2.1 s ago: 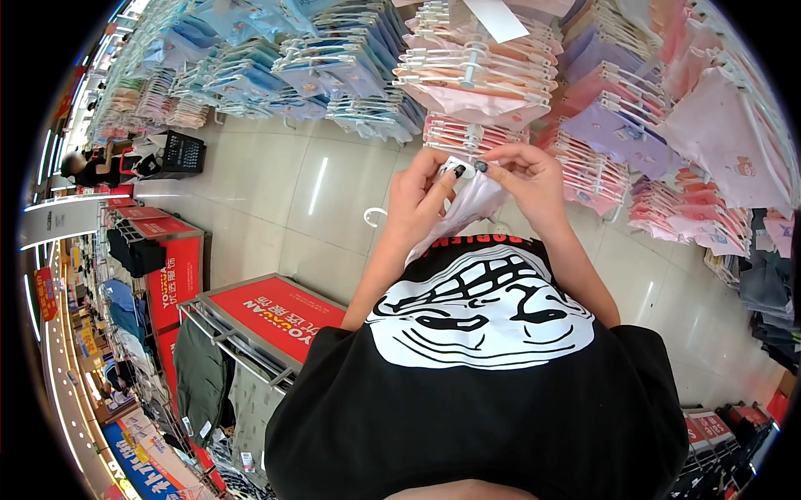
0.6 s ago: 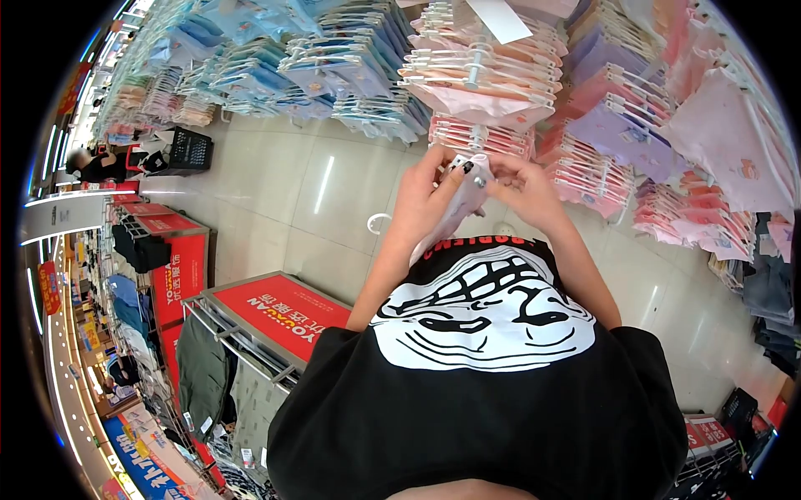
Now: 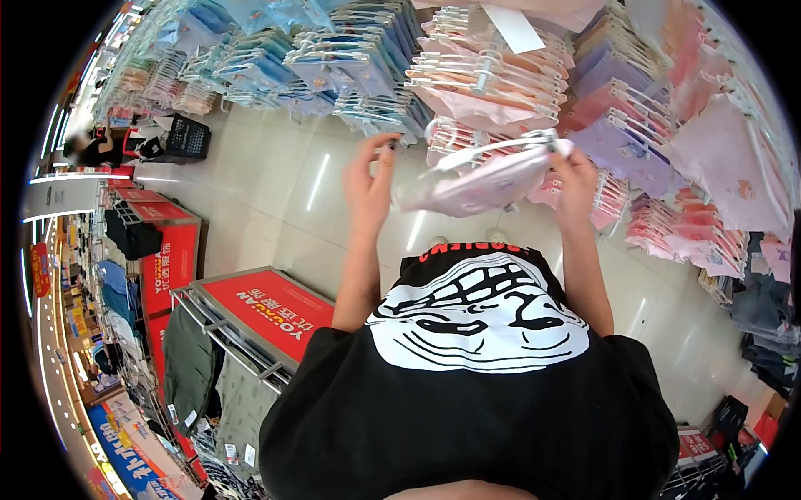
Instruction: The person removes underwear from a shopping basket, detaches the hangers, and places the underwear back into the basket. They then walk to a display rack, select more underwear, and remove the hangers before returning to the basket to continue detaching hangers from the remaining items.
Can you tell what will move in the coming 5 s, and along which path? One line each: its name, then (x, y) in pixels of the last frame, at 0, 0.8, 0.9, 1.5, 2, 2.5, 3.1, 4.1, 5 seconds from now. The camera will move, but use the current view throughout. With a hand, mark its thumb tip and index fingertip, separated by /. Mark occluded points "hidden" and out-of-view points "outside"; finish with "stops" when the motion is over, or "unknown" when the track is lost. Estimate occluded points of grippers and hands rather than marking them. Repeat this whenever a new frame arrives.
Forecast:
pink cartoon-print underwear on white hanger: (482, 182) (455, 164) (459, 165) (438, 197) (442, 195) (452, 194) (453, 208) (473, 54) outside
left hand: (392, 150)/(395, 137) (354, 144)/(352, 136) (372, 145)/(373, 138) (417, 164)/(420, 156) (425, 160)/(430, 151) (437, 163)/(445, 153) (455, 176)/(449, 174) (222, 2)/outside outside
right hand: (551, 151)/(547, 144) (553, 172)/(549, 161) (544, 177)/(543, 166) (452, 178)/(446, 161) (460, 169)/(457, 155) (466, 172)/(463, 158) (454, 188)/(456, 148) (533, 286)/(521, 266) (499, 382)/(513, 349)

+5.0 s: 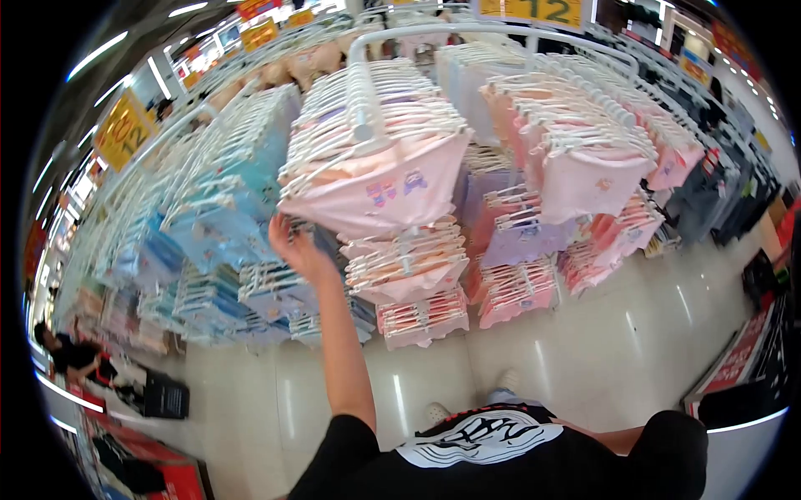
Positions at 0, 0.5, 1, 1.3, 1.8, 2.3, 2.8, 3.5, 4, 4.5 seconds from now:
left hand: (297, 227)/(276, 219) (605, 330)/(600, 347) (747, 383)/(734, 394) (743, 360)/(734, 380) (754, 298)/(752, 313) (767, 222)/(778, 232) (767, 207)/(776, 206) (706, 187)/(707, 194) (668, 149)/(670, 155) (606, 108)/(607, 110)
right hand: (552, 451)/(544, 425) (613, 428)/(606, 408) (649, 409)/(644, 395) (670, 387)/(666, 379) (711, 348)/(708, 350) (722, 310)/(719, 309) (716, 250)/(709, 246) (680, 186)/(674, 184) (646, 151)/(641, 150) (607, 116)/(601, 116)

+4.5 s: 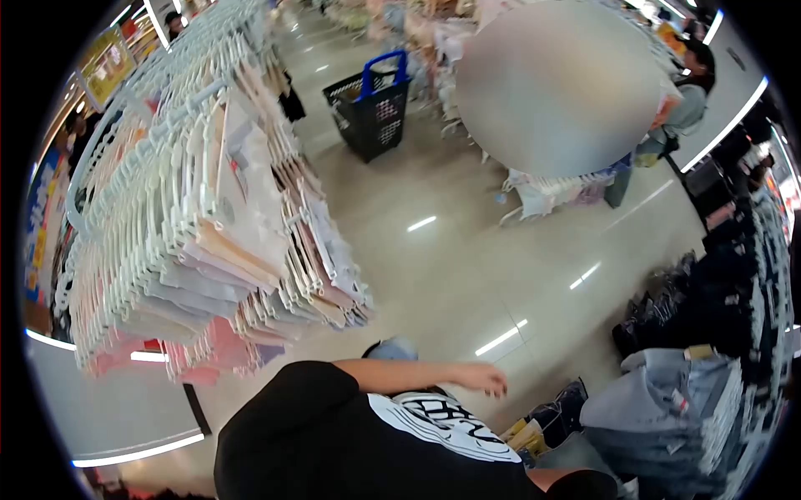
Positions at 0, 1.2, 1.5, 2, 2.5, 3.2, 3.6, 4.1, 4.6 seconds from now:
pale pink strawberry-print underwear: hidden hidden (352, 110) (352, 110) (352, 110) (352, 110) (352, 110) (353, 115) (341, 57)
white plastic clip hanger: hidden hidden hidden (322, 100) (322, 100) (322, 103) (321, 117) (324, 110) (308, 79)
left hand: (501, 389)/(503, 393) (414, 125)/(417, 131) (388, 145)/(388, 149) (339, 108)/(342, 109) (336, 119)/(334, 122) (334, 111)/(331, 113) (325, 126)/(324, 127) (331, 120)/(330, 122) (316, 87)/(313, 88)
right hand: (488, 395)/(491, 379) (496, 178)/(492, 179) (466, 124)/(464, 125) (423, 72)/(418, 72) (361, 95)/(359, 96) (368, 116)/(361, 118) (366, 103)/(365, 107) (360, 116)/(358, 119) (354, 56)/(346, 57)

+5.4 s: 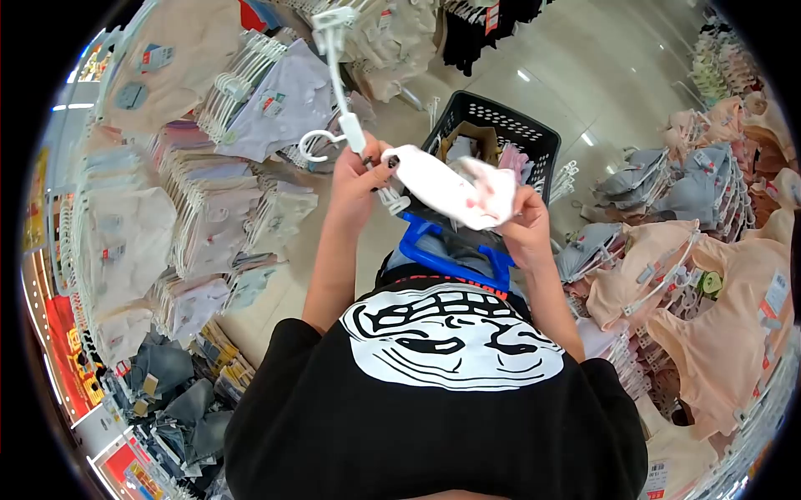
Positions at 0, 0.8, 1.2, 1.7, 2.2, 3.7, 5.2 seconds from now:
pale pink strawberry-print underwear: (453, 189) (314, 279) (212, 353) (215, 345) (217, 341) (234, 348) (225, 345)
white plastic clip hanger: (352, 131) (226, 283) (184, 339) (176, 353) (170, 356) (203, 340) (195, 335)
left hand: (394, 168)/(372, 159) (277, 296)/(253, 291) (216, 350)/(203, 341) (201, 352)/(194, 351) (186, 348)/(185, 355) (219, 344)/(215, 351) (207, 334)/(209, 338)
right hand: (495, 228)/(510, 203) (355, 231)/(349, 202) (249, 317)/(234, 293) (225, 322)/(226, 317) (222, 312)/(223, 307) (250, 341)/(244, 332) (228, 337)/(224, 337)

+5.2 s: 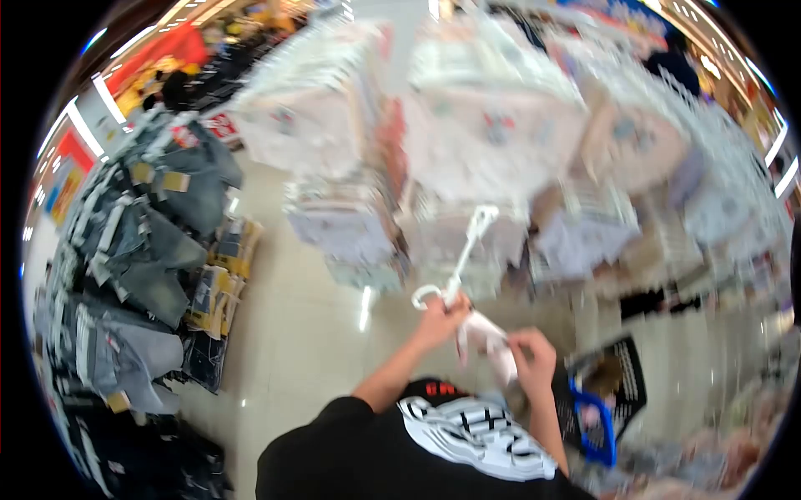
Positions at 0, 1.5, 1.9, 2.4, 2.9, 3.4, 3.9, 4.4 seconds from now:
pale pink strawberry-print underwear: (488, 343) (481, 368) (459, 375) (477, 372) (450, 347) (468, 369) (462, 338) (450, 345)
white plastic clip hanger: (452, 289) (482, 320) (483, 323) (480, 323) (452, 319) (475, 315) (448, 282) (431, 282)
left hand: (468, 307)/(459, 310) (489, 340)/(481, 341) (486, 343)/(478, 343) (486, 344)/(478, 344) (463, 339)/(456, 336) (475, 337)/(477, 331) (460, 311)/(446, 310) (440, 312)/(426, 308)

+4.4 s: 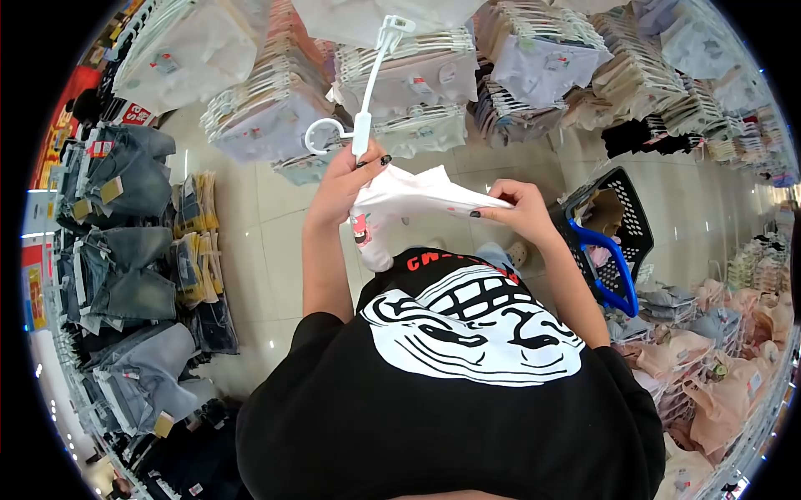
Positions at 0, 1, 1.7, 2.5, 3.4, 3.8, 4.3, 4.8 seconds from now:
pale pink strawberry-print underwear: (413, 201) (487, 216) (480, 222) (477, 219) (477, 210) (479, 201) (481, 218) (481, 220)
white plastic clip hanger: (362, 132) (432, 212) (436, 214) (430, 213) (440, 195) (446, 196) (445, 202) (440, 210)
left hand: (385, 163)/(366, 165) (430, 241)/(414, 235) (429, 242)/(422, 236) (477, 200)/(474, 189) (466, 182)/(472, 176) (473, 193)/(478, 184) stops
right hand: (483, 215)/(490, 209) (543, 175)/(529, 173) (535, 198)/(525, 187) (494, 203)/(486, 190) (510, 195)/(497, 163) (515, 195)/(503, 162) (519, 202)/(513, 171) (518, 200)/(513, 167)

